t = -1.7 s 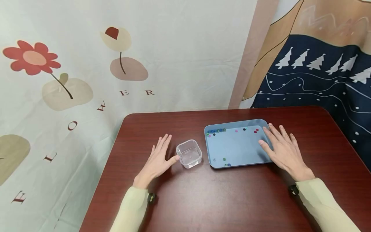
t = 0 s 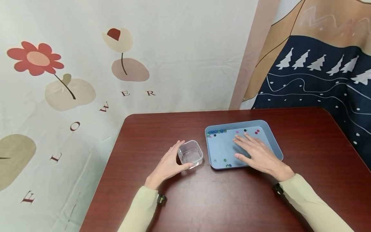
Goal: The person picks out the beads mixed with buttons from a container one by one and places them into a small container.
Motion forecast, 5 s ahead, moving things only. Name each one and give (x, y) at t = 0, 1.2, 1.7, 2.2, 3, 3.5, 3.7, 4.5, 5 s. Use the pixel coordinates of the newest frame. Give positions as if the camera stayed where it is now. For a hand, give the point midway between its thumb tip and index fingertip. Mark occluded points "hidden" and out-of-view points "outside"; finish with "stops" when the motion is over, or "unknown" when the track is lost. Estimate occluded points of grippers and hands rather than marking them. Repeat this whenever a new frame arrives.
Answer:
right hand: (230, 149) (218, 161) (218, 163) (222, 165) (227, 158) (242, 149) (246, 153) (237, 155) (231, 158)

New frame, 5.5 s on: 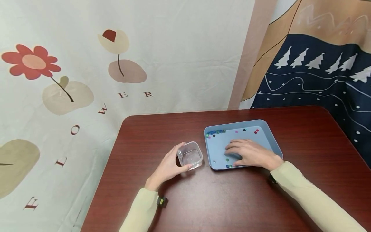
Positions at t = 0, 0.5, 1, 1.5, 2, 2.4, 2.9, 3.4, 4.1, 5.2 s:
green glass bead: (231, 166) (231, 166) (231, 166) (231, 166) (211, 164) (211, 160) (210, 149) (199, 148) (193, 152) (199, 159)
right hand: (224, 160) (217, 162) (211, 163) (208, 164) (208, 164) (207, 162) (206, 152) (195, 150) (188, 153) (216, 138)

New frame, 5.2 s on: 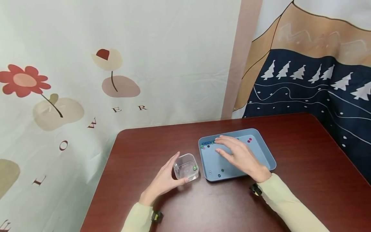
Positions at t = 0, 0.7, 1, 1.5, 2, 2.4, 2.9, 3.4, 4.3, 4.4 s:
right hand: (210, 147) (220, 142) (216, 143) (212, 144) (211, 146) (213, 146) (214, 146) stops

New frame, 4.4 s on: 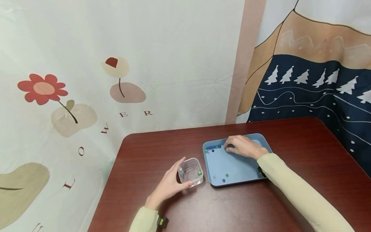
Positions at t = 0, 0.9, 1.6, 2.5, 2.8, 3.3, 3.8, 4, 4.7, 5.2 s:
olive glass bead: (226, 148) (218, 142) (206, 155) (195, 169) (191, 172) (185, 177) stops
right hand: (221, 150) (215, 145) (203, 158) (191, 172) (192, 171) (200, 168) (214, 156) (219, 149) (217, 150) (214, 150)

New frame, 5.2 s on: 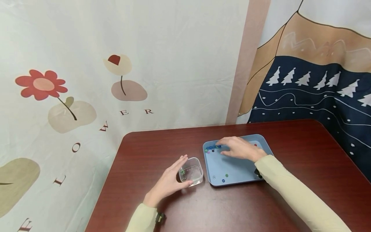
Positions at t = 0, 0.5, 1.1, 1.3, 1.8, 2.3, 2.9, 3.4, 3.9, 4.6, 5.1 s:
blue glass bead: (220, 146) (220, 146) (220, 148) (221, 148) (222, 150) (222, 152) (223, 146) (222, 144) (216, 147) (203, 160) (197, 166)
right hand: (214, 150) (215, 150) (216, 152) (216, 152) (217, 153) (217, 153) (218, 148) (218, 146) (213, 150) (199, 162) (192, 168)

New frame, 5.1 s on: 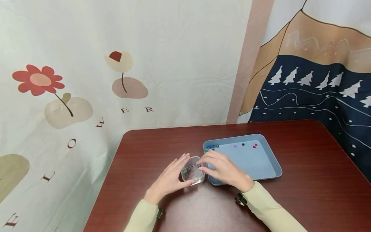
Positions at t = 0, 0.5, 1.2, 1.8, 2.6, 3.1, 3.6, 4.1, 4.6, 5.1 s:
blue glass bead: (199, 166) (196, 167) (190, 174) stops
right hand: (193, 168) (190, 170) (190, 171) (201, 159) (211, 146) (210, 148) (211, 150) (212, 151) stops

